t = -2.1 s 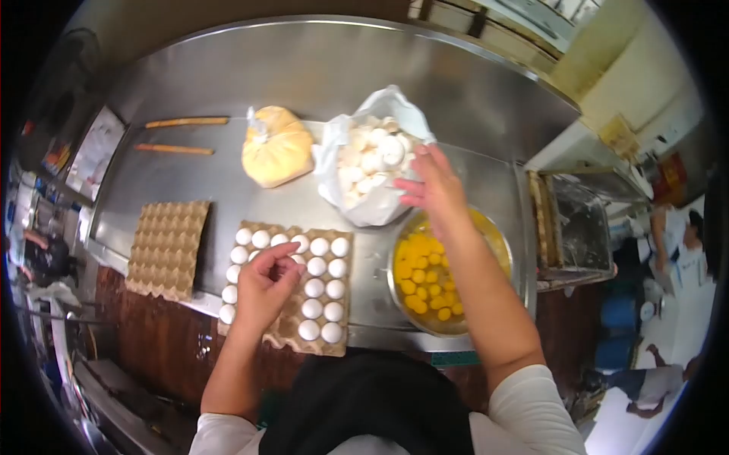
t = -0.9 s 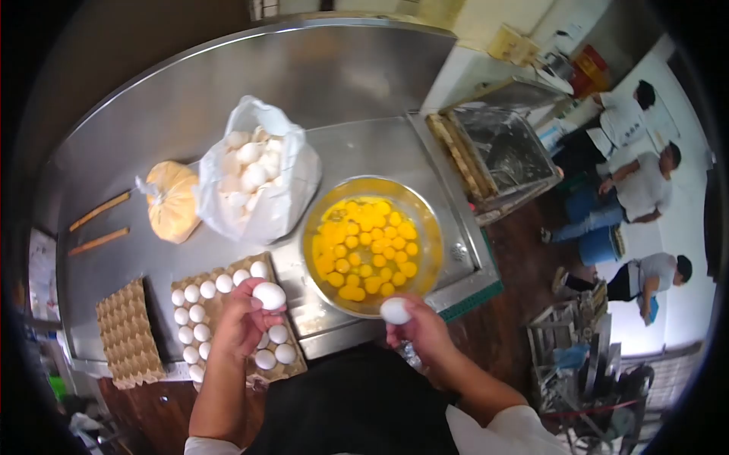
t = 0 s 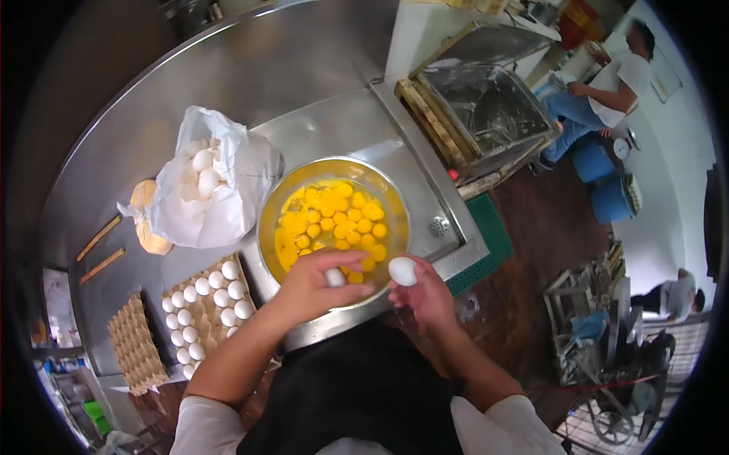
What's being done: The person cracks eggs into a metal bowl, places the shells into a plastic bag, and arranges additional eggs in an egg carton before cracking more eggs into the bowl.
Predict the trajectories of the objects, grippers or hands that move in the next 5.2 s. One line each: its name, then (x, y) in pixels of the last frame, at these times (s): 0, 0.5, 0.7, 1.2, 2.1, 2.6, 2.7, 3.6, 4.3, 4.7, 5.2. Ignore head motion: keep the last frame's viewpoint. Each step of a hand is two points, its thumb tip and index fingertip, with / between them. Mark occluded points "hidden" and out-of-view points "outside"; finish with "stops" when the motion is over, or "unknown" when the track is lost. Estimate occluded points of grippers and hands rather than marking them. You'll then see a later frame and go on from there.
white egg: (403, 271) (357, 256) (352, 256) (345, 250) (261, 270) hidden hidden hidden hidden hidden hidden
white egg: (334, 278) (335, 265) (333, 263) (324, 256) (250, 295) (213, 314) (216, 304) (426, 285) (350, 258) (349, 250) (353, 238)
left hand: (363, 286)/(363, 255) (360, 271)/(357, 244) (353, 268)/(351, 243) (342, 256)/(343, 238) (271, 283)/(254, 251) (194, 288)/(206, 271) (186, 282)/(208, 265) (347, 312)/(349, 284) (347, 267)/(346, 241) (342, 261)/(342, 237) (339, 248)/(341, 227)
right hand: (417, 264)/(402, 254) (376, 240)/(358, 244) (371, 240)/(352, 249) (361, 232)/(349, 246) (283, 240)/(265, 259) (178, 187)/(195, 185) (203, 281)/(204, 250) (425, 292)/(435, 271) (366, 240)/(348, 247) (361, 235)/(348, 244) (358, 235)/(353, 231)

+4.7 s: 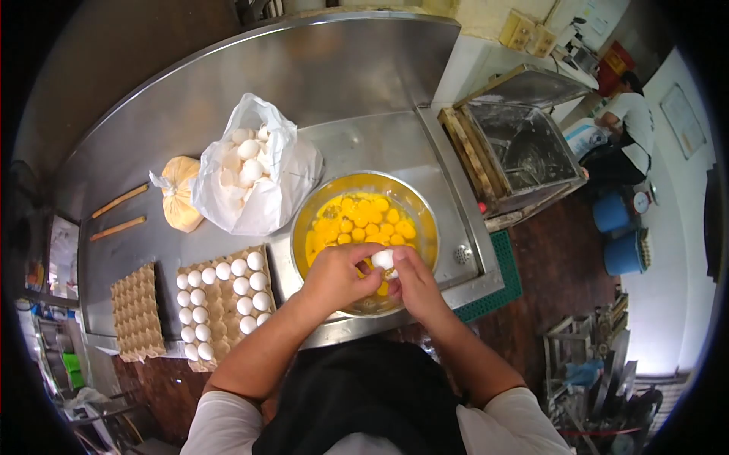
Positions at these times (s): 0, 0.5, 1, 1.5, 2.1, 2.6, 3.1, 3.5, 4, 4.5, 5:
white egg: (385, 262) (392, 251) (392, 243) (344, 249) hidden hidden hidden hidden hidden hidden hidden
white egg: (223, 271) (223, 271) (223, 271) (223, 271) (223, 271) (223, 271) (211, 270) (390, 297) (439, 312) (383, 279) (350, 260)
white egg: (208, 275) (208, 275) (208, 275) (208, 275) hidden hidden (207, 274) (250, 279) (303, 289) (346, 280) (331, 268)
left hand: (378, 271)/(381, 248) (377, 259)/(382, 239) (372, 248)/(380, 230) (333, 249)/(337, 234) (230, 171)/(227, 169) (192, 261)/(190, 251) (200, 280)/(197, 270) (234, 284)/(238, 263) (310, 263)/(321, 260) (366, 287)/(368, 258) (344, 269)/(340, 250)
right hand: (398, 250)/(383, 256) (398, 249)/(392, 245) (394, 245)/(393, 231) (349, 240)/(342, 239) (259, 182)/(269, 174) (217, 278)/(214, 269) (204, 272)/(204, 261) (394, 294)/(387, 277) (438, 322)/(451, 305) (401, 264)/(375, 267) (358, 246)/(345, 253)

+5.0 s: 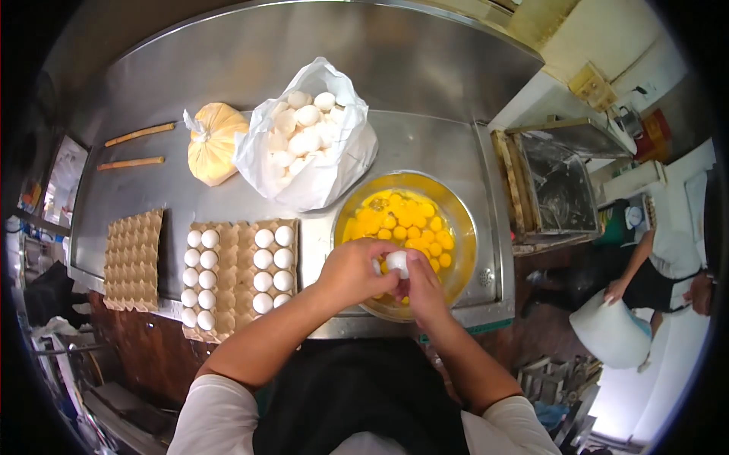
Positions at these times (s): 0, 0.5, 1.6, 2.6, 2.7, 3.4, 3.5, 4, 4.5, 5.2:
white egg: (398, 263) (392, 249) hidden hidden hidden hidden hidden hidden hidden hidden
white egg: (376, 266) hidden (263, 339) (181, 338) (180, 337) (127, 319) (108, 321) (82, 334) (86, 334) (93, 333)
left hand: (396, 272)/(395, 252) (387, 258)/(389, 242) (245, 310)/(260, 294) (159, 336)/(179, 324) (160, 341)/(178, 328) (124, 343)/(101, 308) (110, 343)/(86, 311) (99, 364)/(81, 342) (107, 367)/(89, 345) (107, 362)/(91, 338)
right hand: (414, 251)/(394, 254) (407, 240)/(398, 245) (289, 268)/(290, 250) (167, 345)/(169, 319) (166, 346)/(169, 319) (126, 330)/(112, 307) (111, 333)/(94, 311) (86, 342)/(70, 325) unknown

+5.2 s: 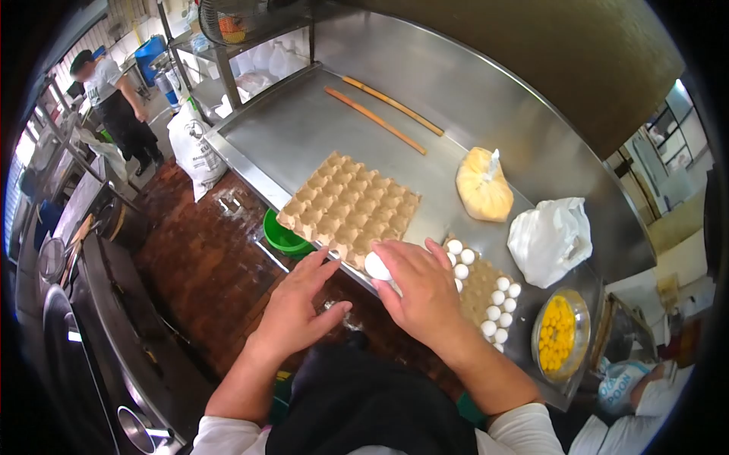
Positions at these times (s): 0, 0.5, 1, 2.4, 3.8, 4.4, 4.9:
white egg: (379, 265) (392, 261) (404, 257) (439, 262) (428, 261) stops

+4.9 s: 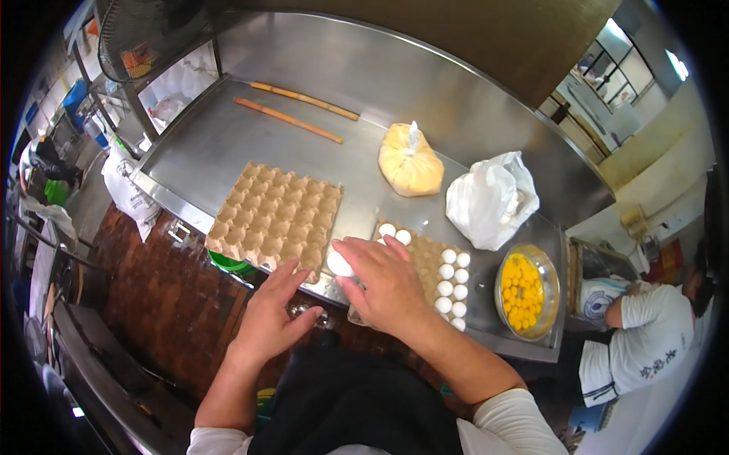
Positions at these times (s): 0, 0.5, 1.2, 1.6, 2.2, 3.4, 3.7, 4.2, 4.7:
white egg: (341, 262) (352, 263) (368, 264) (374, 266) (372, 259) (521, 343) (521, 360) (530, 356) (544, 306)
left hand: (316, 311)/(307, 269) (320, 311)/(312, 269) (331, 310)/(324, 269) (334, 311)/(330, 270) (330, 303)/(332, 263) (381, 303)/(385, 264) (438, 314)/(448, 278) (475, 319)/(481, 290) (547, 309)/(546, 298)

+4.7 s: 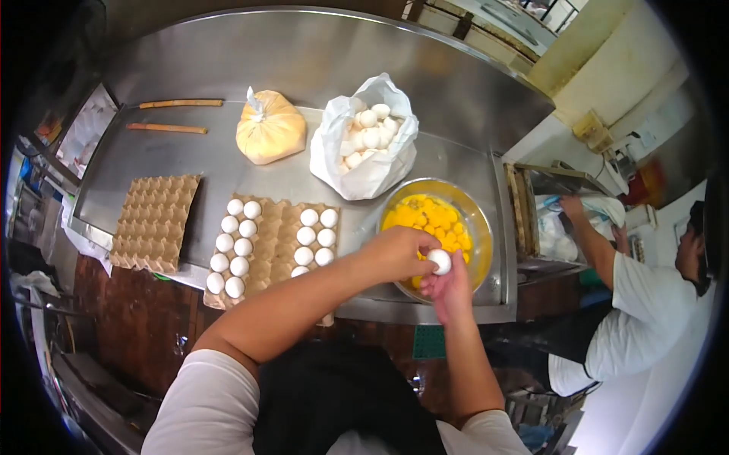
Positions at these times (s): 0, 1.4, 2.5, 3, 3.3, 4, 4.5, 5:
white egg: (439, 262) (423, 219) hidden hidden hidden hidden hidden hidden
white egg: hidden hidden (318, 301) (450, 332) (466, 329) (456, 277) (447, 257) (448, 247)
white egg: hidden hidden (301, 299) (290, 283) (319, 296) hidden hidden hidden
left hand: (434, 266)/(436, 249) (418, 233)/(413, 203) (295, 306)/(299, 288) (289, 282)/(299, 269) (331, 274)/(339, 274) (452, 281)/(458, 261) (446, 259)/(448, 246) (443, 253)/(449, 229)
right hand: (458, 250)/(432, 252) (432, 202)/(414, 203) (318, 312)/(314, 293) (460, 330)/(444, 323) (460, 331)/(477, 322) (475, 271)/(452, 267) (466, 249)/(446, 254) (457, 237)/(443, 237)

